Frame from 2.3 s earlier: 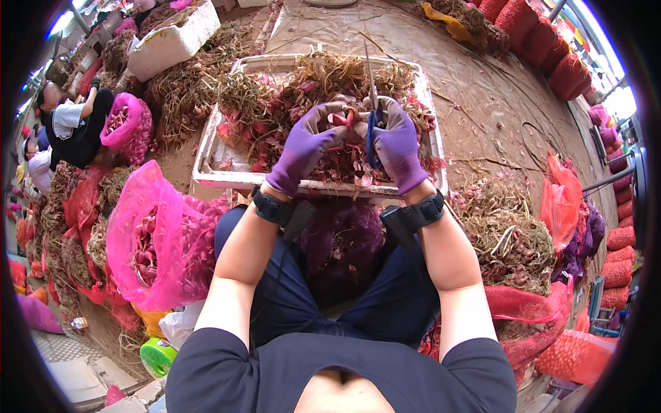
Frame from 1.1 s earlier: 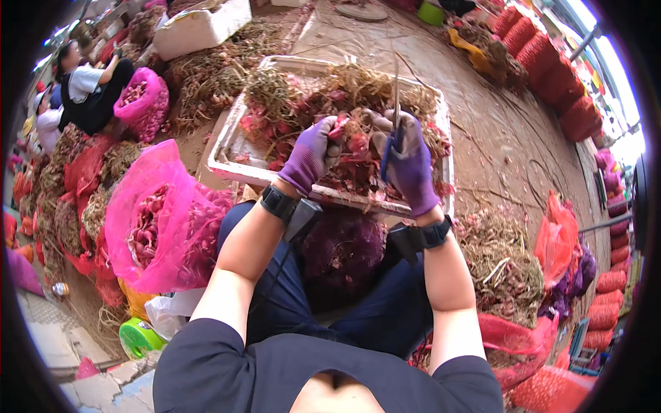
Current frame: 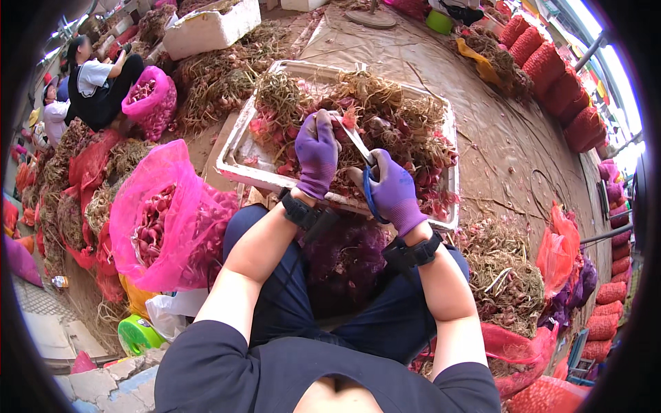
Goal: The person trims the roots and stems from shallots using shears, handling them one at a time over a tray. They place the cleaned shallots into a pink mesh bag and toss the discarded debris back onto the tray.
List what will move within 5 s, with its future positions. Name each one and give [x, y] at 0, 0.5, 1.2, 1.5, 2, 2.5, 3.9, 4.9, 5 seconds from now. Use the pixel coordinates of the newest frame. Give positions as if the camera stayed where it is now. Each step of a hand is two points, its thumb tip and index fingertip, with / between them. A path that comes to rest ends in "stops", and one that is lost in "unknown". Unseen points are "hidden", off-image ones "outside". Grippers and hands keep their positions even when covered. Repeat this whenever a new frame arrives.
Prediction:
blue-handled shears: [368, 162] [363, 168] [369, 164] [392, 148] [381, 146] [378, 150] [429, 136] [394, 151] [390, 150]
red shallot cluster: [329, 121] [329, 124] [338, 123] [336, 133] [338, 134] [344, 136] [383, 142] [352, 116] [355, 120]
left hand: [321, 111]/[335, 121] [327, 115]/[335, 123] [335, 120]/[348, 117] [336, 125]/[350, 123] [341, 128]/[364, 128] [343, 130]/[351, 134] [376, 142]/[379, 138] [347, 118]/[357, 110] [350, 121]/[360, 112]
right hand: [348, 176]/[370, 164] [355, 172]/[369, 171] [349, 166]/[370, 164] [360, 158]/[387, 142] [361, 168]/[385, 134] [364, 158]/[382, 145] [401, 142]/[412, 129] [375, 157]/[390, 153] [374, 157]/[386, 157]

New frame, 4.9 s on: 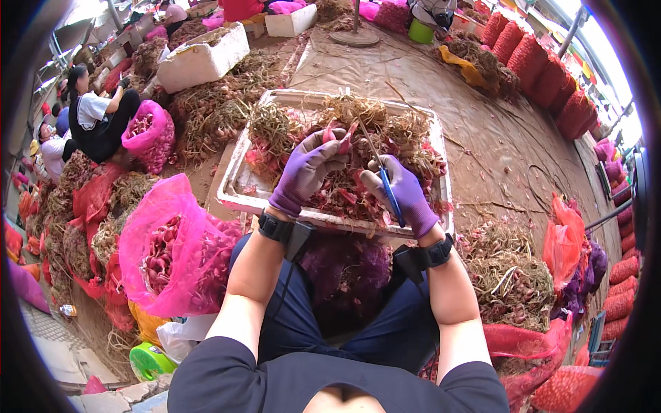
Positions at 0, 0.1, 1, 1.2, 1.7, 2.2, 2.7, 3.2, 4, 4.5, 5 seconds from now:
blue-handled shears: [380, 168] [377, 168] [396, 162] [430, 143] [407, 151] [393, 165] [365, 178] [352, 172] [406, 148] [393, 154] [399, 155]
red shallot cluster: [337, 139] [340, 143] [358, 156] [286, 149] [171, 230] hidden hidden hidden hidden hidden hidden
red shallot cluster: hidden hidden hidden hidden hidden hidden [318, 144] [308, 144] [377, 164] [369, 169] [370, 169]
left hand: [332, 142]/[342, 133] [335, 144]/[344, 135] [358, 166]/[364, 154] [289, 156]/[295, 143] [175, 244]/[173, 240] [341, 154]/[328, 139] [327, 143]/[323, 141] [299, 152]/[326, 141] [375, 175]/[380, 157] [363, 166]/[370, 161] [367, 169]/[363, 158]
right hand: [362, 176]/[378, 170] [361, 176]/[373, 174] [376, 156]/[385, 164] [410, 140]/[417, 136] [392, 144]/[395, 146] [378, 161]/[377, 172] [353, 175]/[351, 185] [347, 164]/[333, 184] [386, 158]/[397, 144] [374, 167]/[383, 146] [380, 166]/[385, 153]

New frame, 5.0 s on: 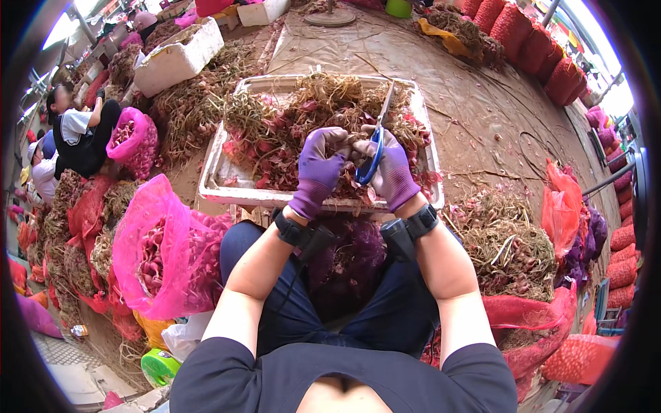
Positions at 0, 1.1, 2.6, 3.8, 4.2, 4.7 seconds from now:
blue-handled shears: [379, 128] [391, 120] [376, 125] [355, 140] [328, 172] [356, 143]
red shallot cluster: [350, 146] [350, 149] [312, 125] [296, 118] [284, 119] [319, 124]
left hand: [348, 146]/[342, 135] [353, 152]/[347, 146] [302, 120]/[311, 110] [292, 121]/[293, 112] [281, 114]/[280, 110] [318, 125]/[318, 116]
right hand: [360, 141]/[364, 128] [370, 135]/[376, 118] [362, 140]/[370, 128] [337, 154]/[348, 138] [307, 188]/[327, 175] [341, 141]/[343, 159]

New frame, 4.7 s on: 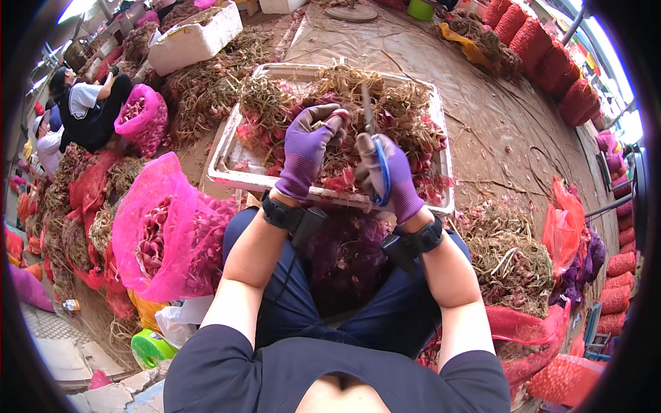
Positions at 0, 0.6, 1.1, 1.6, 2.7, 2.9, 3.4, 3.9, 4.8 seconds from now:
blue-handled shears: [374, 139] [391, 125] [389, 127] [386, 127] [403, 125] [402, 123] [406, 122] [399, 122] [400, 123]
red shallot cluster: [339, 117] [352, 133] [359, 139] [357, 137] [371, 139] [368, 139] [366, 138] [374, 144] [373, 142]
left hand: [337, 118]/[338, 108] [354, 133]/[357, 120] [355, 134]/[359, 142] [348, 127]/[358, 131] [367, 148]/[368, 137] [368, 148]/[365, 137] [370, 149]/[367, 139] [372, 156]/[371, 142] [368, 144]/[376, 137]
right hand: [360, 136]/[359, 154] [368, 138]/[375, 123] [366, 144]/[383, 118] [365, 144]/[381, 119] [382, 136]/[393, 121] [380, 132]/[393, 120] [385, 135]/[398, 123] [385, 140]/[394, 128] [380, 139]/[386, 121]

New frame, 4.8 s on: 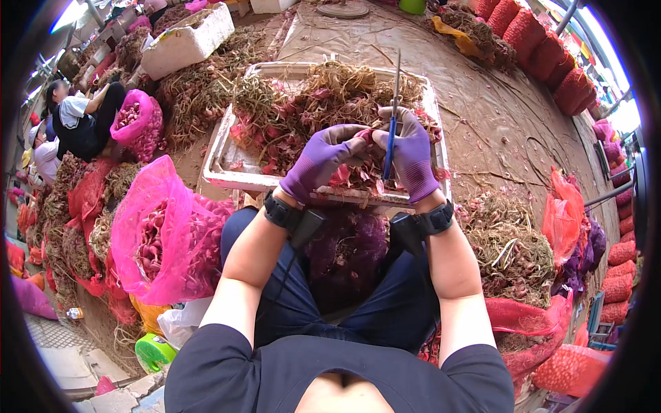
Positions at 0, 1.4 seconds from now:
left hand: [362, 138]/[369, 132] [349, 139]/[363, 145]

